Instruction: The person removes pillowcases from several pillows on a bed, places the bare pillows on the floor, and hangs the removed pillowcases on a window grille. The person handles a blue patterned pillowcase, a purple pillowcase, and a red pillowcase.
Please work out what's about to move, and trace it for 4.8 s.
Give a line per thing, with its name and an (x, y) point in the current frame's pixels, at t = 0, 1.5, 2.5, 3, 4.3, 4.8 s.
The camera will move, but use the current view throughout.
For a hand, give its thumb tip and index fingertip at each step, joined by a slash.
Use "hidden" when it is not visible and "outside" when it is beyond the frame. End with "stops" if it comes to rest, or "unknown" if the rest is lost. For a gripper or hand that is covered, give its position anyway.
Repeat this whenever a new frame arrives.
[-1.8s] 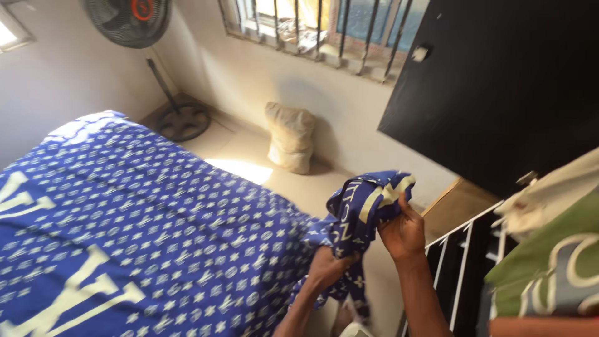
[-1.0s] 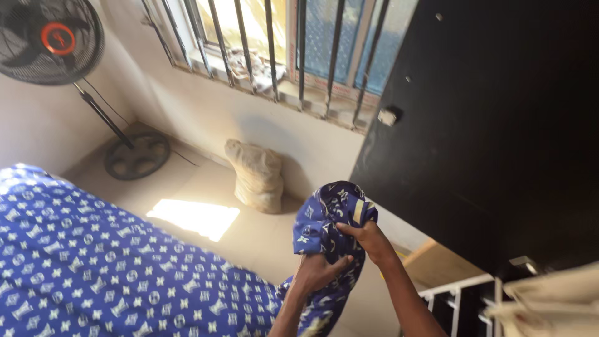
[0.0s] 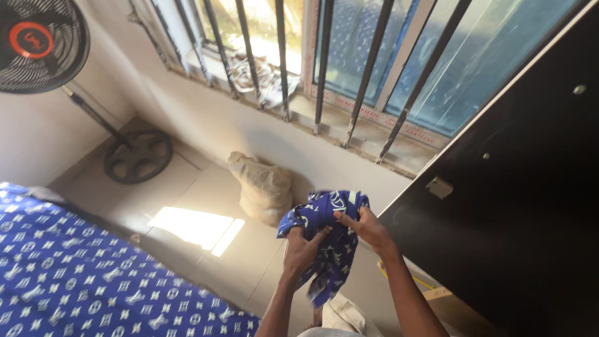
blue patterned pillowcase: (328, 234) (361, 3) (359, 4) (359, 4) hidden hidden
left hand: (326, 231)/(322, 224) outside outside (310, 107)/(316, 105) outside unknown
right hand: (337, 217)/(338, 214) outside outside (374, 112)/(375, 86) outside unknown

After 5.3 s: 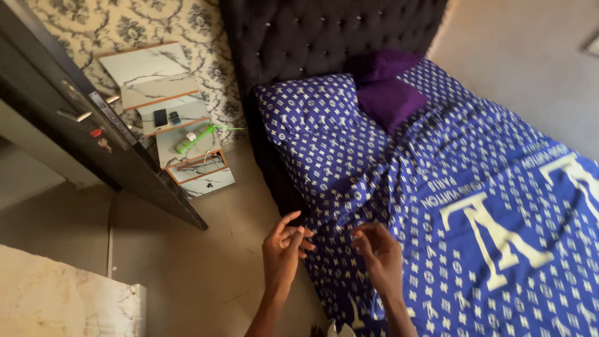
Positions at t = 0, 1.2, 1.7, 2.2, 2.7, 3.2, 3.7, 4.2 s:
blue patterned pillowcase: (309, 108) (309, 108) (309, 108) (309, 108) (320, 91) (323, 78) (340, 110) (341, 131)
left hand: (301, 230)/(299, 214) (248, 67)/(247, 62) (267, 48)/(269, 48) (266, 58)/(266, 62) (275, 65)/(269, 73) (293, 48)/(296, 48) (314, 47)/(321, 41) (314, 69)/(303, 78)
right hand: (360, 234)/(357, 232) (279, 78)/(289, 76) (290, 41)/(300, 40) (280, 43)/(290, 43) (273, 69)/(286, 64) (287, 61)/(304, 52) (341, 87)/(342, 83) (359, 115)/(360, 113)

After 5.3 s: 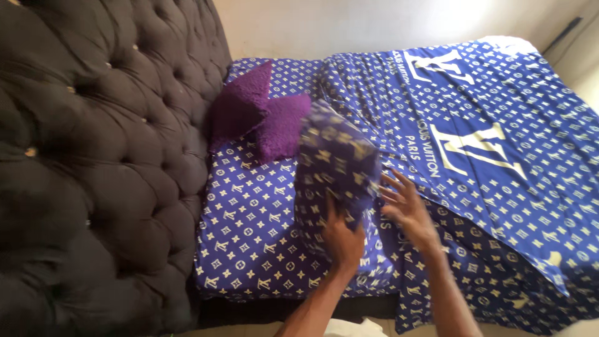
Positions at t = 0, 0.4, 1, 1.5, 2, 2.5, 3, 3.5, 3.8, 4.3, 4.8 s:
blue patterned pillowcase: (337, 178) (365, 183) (371, 219) (372, 224) (372, 229) (361, 269) (350, 253) (327, 248) (324, 235) (340, 247) (329, 268)
beige pillow: hidden hidden hidden (357, 225) (342, 233) (347, 242) (366, 218) (383, 228) (394, 244) (391, 239) (368, 225)
left hand: (361, 214)/(344, 193) (378, 224)/(380, 230) (366, 237)/(367, 221) (345, 232)/(336, 223) (337, 194)/(329, 199) (337, 192)/(324, 190) (347, 214)/(356, 201) (357, 205)/(358, 194) (399, 207)/(393, 188) (328, 178)/(324, 175) (283, 225)/(281, 228)
right hand: (382, 209)/(396, 174) (416, 193)/(413, 194) (454, 185)/(438, 186) (448, 187)/(432, 192) (439, 203)/(433, 177) (418, 201)/(406, 204) (421, 209)/(417, 205) (412, 212)/(427, 199) (383, 232)/(399, 183) (410, 222)/(409, 204) (429, 209)/(429, 205)

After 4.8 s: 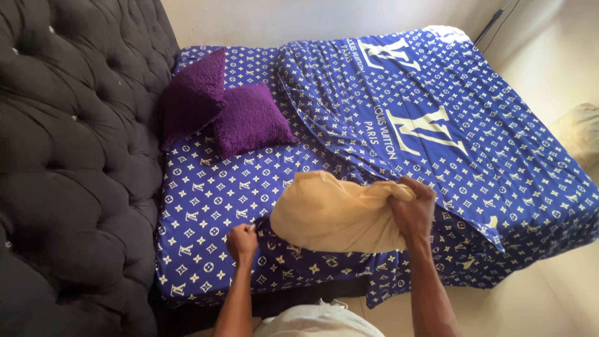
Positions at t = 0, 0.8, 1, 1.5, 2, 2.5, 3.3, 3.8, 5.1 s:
blue patterned pillowcase: (304, 259) (314, 261) (324, 241) (304, 211) (309, 210) (305, 193) (313, 204) (305, 222) (322, 217)
beige pillow: (337, 213) (319, 209) (306, 189) (264, 135) (232, 150) (229, 168) (195, 195) (208, 188) (199, 188)
left hand: (254, 223)/(252, 227) (328, 207)/(325, 190) (308, 182)/(310, 166) (252, 128)/(246, 105) (193, 130)/(181, 121) (198, 165)/(199, 161) (170, 188)/(169, 178) (176, 183)/(173, 173) (116, 187)/(123, 171)
right hand: (391, 192)/(392, 188) (370, 181)/(368, 165) (379, 199)/(374, 192) (366, 224)/(361, 219) (372, 216)/(376, 212) (314, 225)/(300, 233) (352, 201)/(352, 199) (299, 239)/(300, 229) (327, 224)/(328, 217)

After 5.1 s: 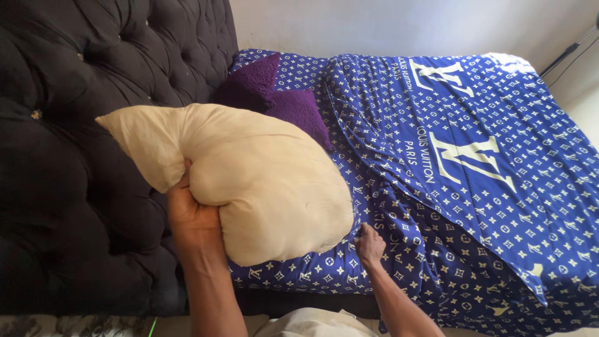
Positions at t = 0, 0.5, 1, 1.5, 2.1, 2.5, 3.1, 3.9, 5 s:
blue patterned pillowcase: (356, 229) (341, 226) hidden hidden (341, 242) hidden hidden hidden hidden
beige pillow: (253, 178) (216, 168) (280, 190) (332, 228) (467, 324) outside outside outside outside
left hand: (184, 163)/(191, 150) (147, 169)/(153, 151) (235, 176)/(240, 164) (285, 184)/(288, 178) (413, 247)/(410, 239) (593, 321)/(573, 303) outside outside outside
right hand: (358, 237)/(360, 231) (371, 231)/(373, 227) (372, 206)/(351, 201) (449, 296)/(428, 280) outside outside outside outside outside

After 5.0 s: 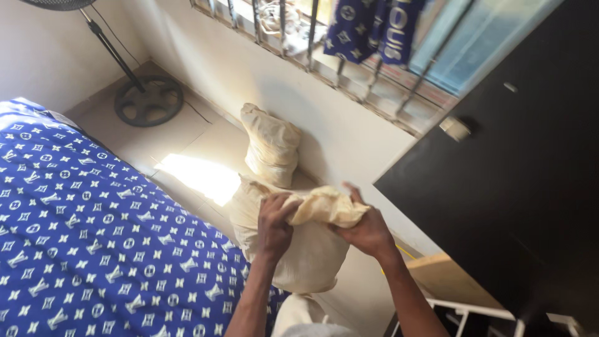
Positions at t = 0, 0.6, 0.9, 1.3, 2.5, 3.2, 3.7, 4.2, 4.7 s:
blue patterned pillowcase: (374, 30) (374, 30) (374, 30) (374, 30) (366, 4) (288, 142) (301, 122) (302, 140) (293, 124)
beige pillow: (299, 239) (267, 161) (272, 164) (278, 160) (273, 162) stops
left hand: (287, 219)/(300, 202) (262, 167)/(269, 146) (274, 163)/(279, 154) (289, 153)/(293, 150) (343, 8)/outside (295, 135)/(297, 126) (300, 135)/(296, 115) (298, 153)/(291, 146) (291, 152)/(291, 148)
right hand: (326, 225)/(339, 189) (291, 175)/(291, 168) (298, 172)/(301, 173) (309, 164)/(314, 167) (313, 102)/(310, 104) (303, 133)/(303, 128) (310, 132)/(313, 120) (306, 155)/(310, 153) (313, 146)/(310, 141)

